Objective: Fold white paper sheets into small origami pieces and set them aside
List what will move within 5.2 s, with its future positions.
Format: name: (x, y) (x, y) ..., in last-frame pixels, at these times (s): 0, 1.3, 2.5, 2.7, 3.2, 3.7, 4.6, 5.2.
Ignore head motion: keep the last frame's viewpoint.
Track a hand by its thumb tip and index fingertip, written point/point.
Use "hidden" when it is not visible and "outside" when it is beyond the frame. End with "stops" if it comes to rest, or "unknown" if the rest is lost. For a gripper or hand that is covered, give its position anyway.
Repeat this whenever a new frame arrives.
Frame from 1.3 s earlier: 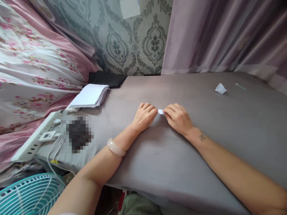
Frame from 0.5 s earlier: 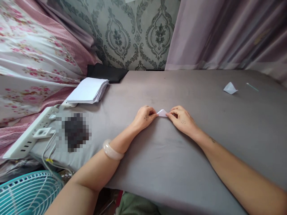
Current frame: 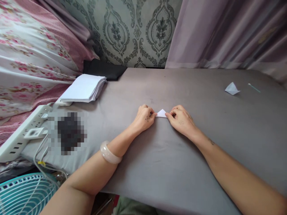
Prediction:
small folded white paper: (162, 113) (162, 115) (161, 113) (160, 113) (160, 113) (162, 112) (174, 111) (168, 105)
left hand: (155, 114)/(155, 115) (155, 114)/(164, 113) (150, 112)/(157, 113) (151, 112)/(157, 113) (157, 112)/(158, 113) (163, 111)/(160, 113) (173, 113)/(170, 111) (168, 109)/(165, 109)
right hand: (167, 114)/(170, 118) (169, 117)/(161, 115) (162, 125)/(158, 116) (162, 124)/(159, 117) (165, 121)/(160, 121) (165, 123)/(157, 118) (173, 110)/(171, 110) (173, 113)/(169, 103)

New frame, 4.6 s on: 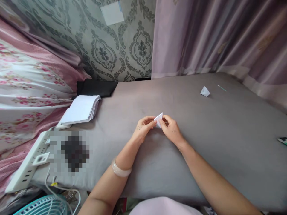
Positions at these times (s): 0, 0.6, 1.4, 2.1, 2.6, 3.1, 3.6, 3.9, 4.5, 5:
small folded white paper: (159, 119) (154, 116) (158, 117) (159, 125) (158, 127) (157, 117) (156, 120) (154, 121) (152, 123) (153, 124)
left hand: (158, 122)/(156, 120) (154, 119)/(153, 118) (157, 121)/(156, 120) (158, 124)/(156, 129) (159, 126)/(157, 127) (157, 122)/(154, 116) (157, 122)/(156, 119) (154, 118)/(153, 118) (152, 118)/(151, 122) (153, 121)/(153, 122)
right hand: (158, 119)/(158, 119) (159, 122)/(154, 113) (158, 118)/(157, 121) (160, 123)/(161, 130) (159, 124)/(159, 128) (159, 120)/(160, 118) (158, 121)/(159, 114) (154, 122)/(155, 118) (151, 126)/(150, 127) (155, 119)/(155, 123)

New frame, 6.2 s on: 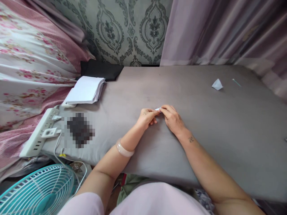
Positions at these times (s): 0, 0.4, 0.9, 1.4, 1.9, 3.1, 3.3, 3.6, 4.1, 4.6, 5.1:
left hand: (160, 111)/(159, 116) (158, 115)/(160, 111) (158, 113)/(160, 113) (159, 111)/(159, 113) (158, 111)/(158, 112) (161, 110)/(159, 112) (159, 110)/(158, 111) (158, 110)/(157, 111) (158, 110)/(157, 111) (159, 111)/(159, 109) (163, 109)/(162, 108)
right hand: (164, 113)/(157, 112) (165, 116)/(160, 112) (161, 116)/(159, 112) (163, 114)/(161, 113) (163, 111)/(162, 113) (164, 111)/(164, 114) (164, 111)/(164, 114) (163, 111)/(164, 114) (163, 111)/(162, 110) (162, 110)/(161, 110) (163, 107)/(166, 106)

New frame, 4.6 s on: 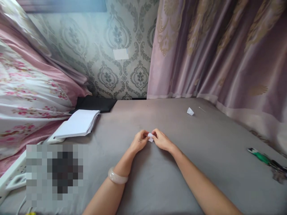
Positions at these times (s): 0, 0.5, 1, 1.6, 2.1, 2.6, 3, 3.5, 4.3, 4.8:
small folded white paper: (151, 137) (152, 133) (148, 133) (149, 135) (150, 131) (153, 134) (152, 134) stops
left hand: (150, 137)/(150, 134) (153, 134)/(152, 133) (149, 132)/(148, 133) (151, 133)/(148, 136) (150, 130)/(148, 131) (152, 134)/(152, 131) (150, 135)/(152, 136) (150, 138)/(151, 141) (149, 137)/(150, 139) (149, 137)/(149, 138)
right hand: (152, 136)/(152, 136) (152, 132)/(155, 131) (151, 130)/(150, 134) (151, 133)/(152, 137) (150, 132)/(150, 132) (154, 135)/(152, 135) (155, 135)/(153, 136) (153, 140)/(152, 140) (154, 136)/(155, 138) (154, 136)/(155, 136)

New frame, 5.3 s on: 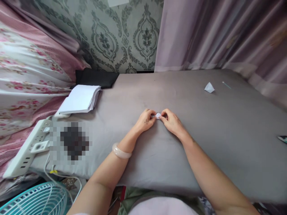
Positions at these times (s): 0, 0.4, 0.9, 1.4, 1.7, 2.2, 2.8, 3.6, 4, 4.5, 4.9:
left hand: (155, 118)/(156, 116) (157, 116)/(157, 114) (161, 116)/(160, 113) (159, 114)/(157, 114) (161, 114)/(158, 115) (160, 118)/(159, 118) (157, 117)/(158, 115) (158, 117)/(159, 116) (158, 118)/(159, 117) (157, 119)/(158, 118) (154, 118)/(155, 117)
right hand: (160, 117)/(161, 116) (160, 114)/(162, 112) (162, 113)/(164, 110) (160, 113)/(159, 111) (159, 114)/(160, 119) (158, 117)/(160, 122) (159, 117)/(156, 115) (160, 119)/(157, 116) (161, 118)/(157, 117) (160, 118)/(157, 118) (162, 117)/(161, 118)

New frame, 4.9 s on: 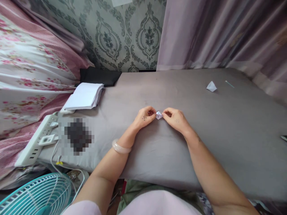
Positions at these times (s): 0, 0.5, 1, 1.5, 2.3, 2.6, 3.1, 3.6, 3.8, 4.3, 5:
small folded white paper: (159, 115) (159, 115) (159, 115) (159, 115) (159, 113) (157, 109) (156, 112) (156, 116) (157, 118) (157, 116) (150, 107)
left hand: (155, 115)/(156, 115) (151, 116)/(156, 115) (151, 115)/(156, 113) (154, 112)/(155, 113) (153, 112)/(158, 111) (155, 112)/(156, 103) (152, 108)/(155, 108) (153, 110)/(156, 108) (157, 112)/(158, 109) (157, 112)/(159, 112) (150, 105)/(151, 106)
right hand: (163, 114)/(162, 115) (167, 116)/(163, 115) (167, 115)/(161, 114) (163, 113)/(162, 116) (160, 116)/(158, 117) (160, 114)/(158, 112) (157, 116)/(155, 118) (158, 115)/(158, 112) (159, 113)/(157, 113) (159, 112)/(158, 113) (160, 110)/(157, 107)

